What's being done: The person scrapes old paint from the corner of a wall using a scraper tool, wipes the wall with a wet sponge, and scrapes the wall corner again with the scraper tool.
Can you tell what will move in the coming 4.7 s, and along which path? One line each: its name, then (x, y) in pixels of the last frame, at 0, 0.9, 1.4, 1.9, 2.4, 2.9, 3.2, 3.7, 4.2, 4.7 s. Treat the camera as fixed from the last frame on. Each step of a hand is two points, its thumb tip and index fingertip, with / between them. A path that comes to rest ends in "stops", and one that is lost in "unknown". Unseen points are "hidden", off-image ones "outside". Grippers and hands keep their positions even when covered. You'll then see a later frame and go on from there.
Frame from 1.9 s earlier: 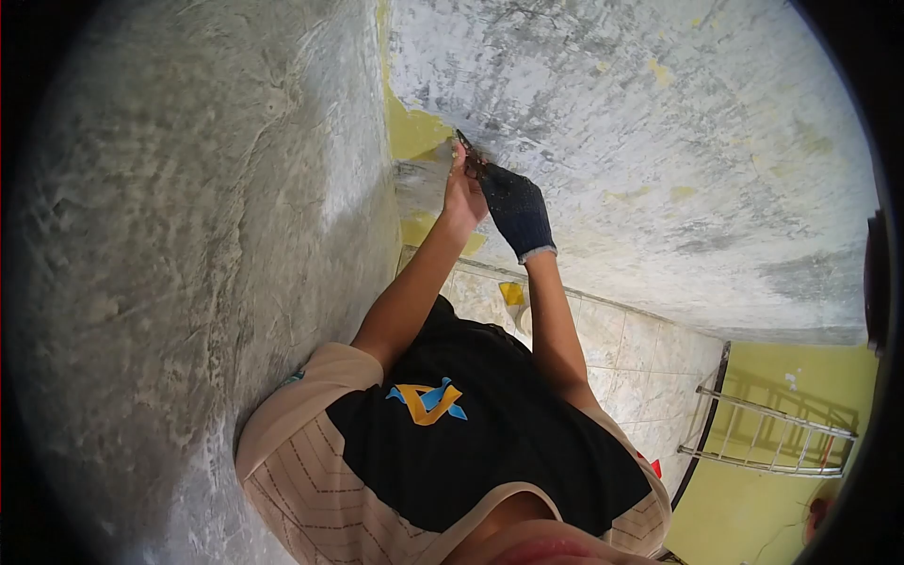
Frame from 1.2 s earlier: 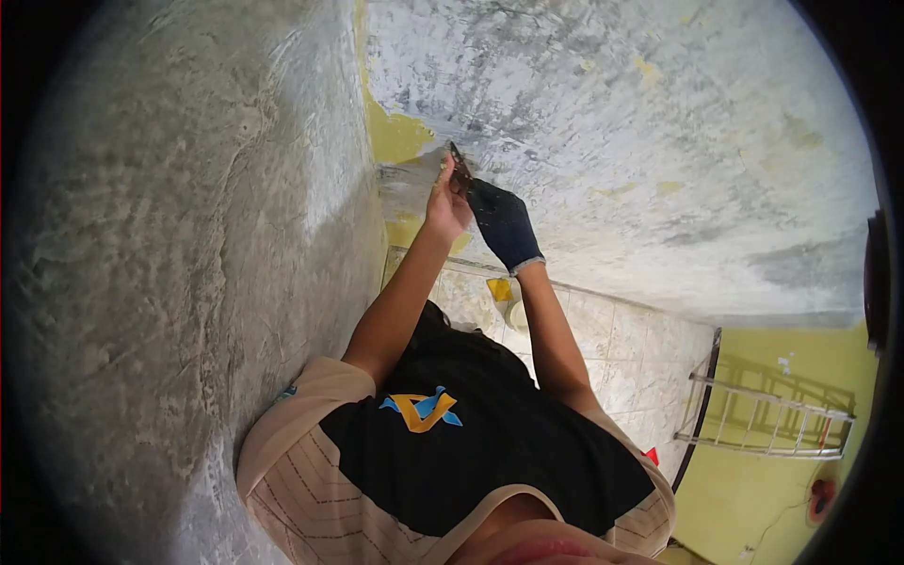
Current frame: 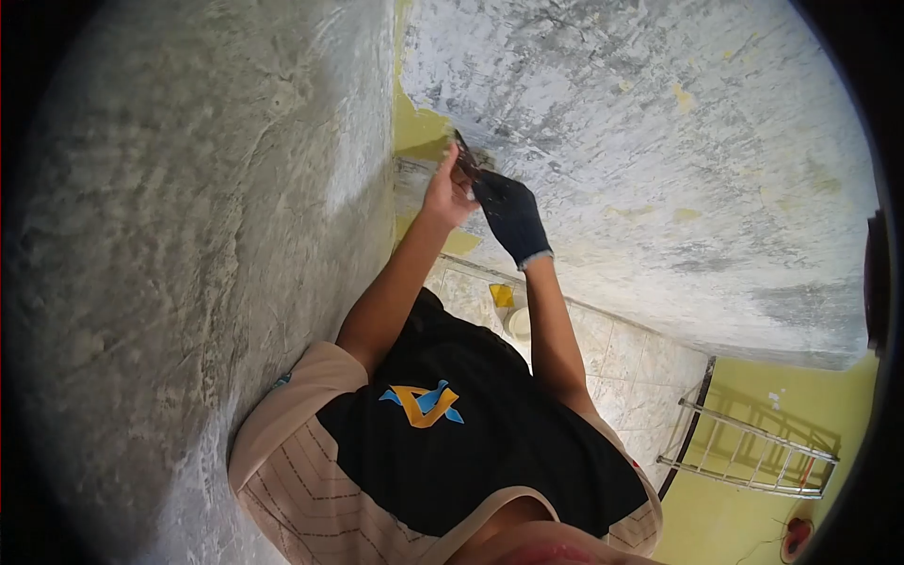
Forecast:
dark metal paint scraper: (469, 161) (460, 165) (462, 164) (451, 167) (467, 175) (476, 176) stops
left hand: (453, 146)/(467, 157) (445, 150)/(460, 160) (442, 147)/(459, 159) (430, 146)/(446, 159) (448, 154)/(460, 166) (451, 156)/(467, 170) (451, 156)/(471, 169) (459, 158)/(478, 169) (455, 154)/(465, 163) (453, 157)/(465, 169)
right hand: (481, 187)/(480, 181) (472, 186)/(469, 179) (476, 184)/(472, 178) (471, 196)/(461, 178) (480, 210)/(471, 191) (485, 203)/(480, 188) (486, 201)/(480, 190) (499, 201)/(498, 188) (484, 195)/(484, 185) (489, 196)/(488, 186)

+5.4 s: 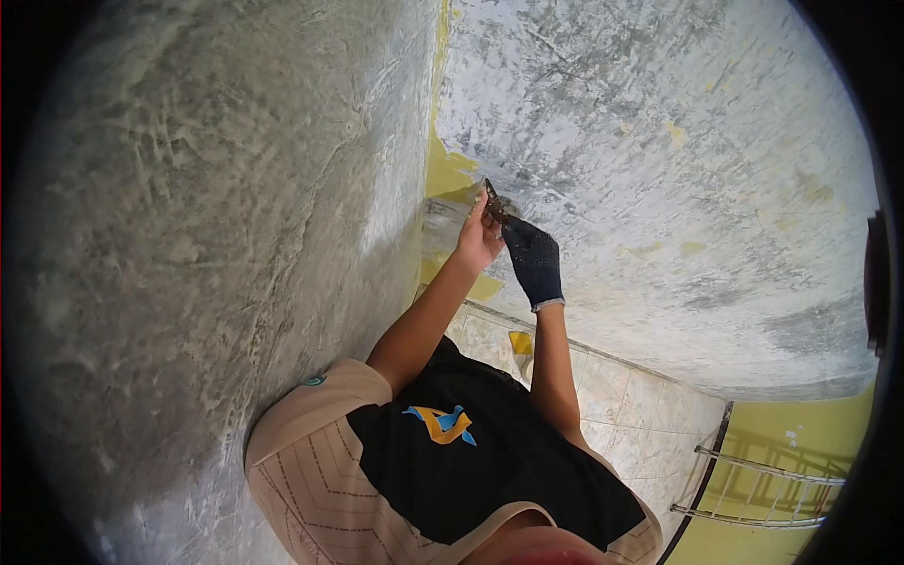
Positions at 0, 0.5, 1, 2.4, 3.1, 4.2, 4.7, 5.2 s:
dark metal paint scraper: (497, 208) (486, 199) (504, 203) (495, 200) (500, 199) (492, 199) stops

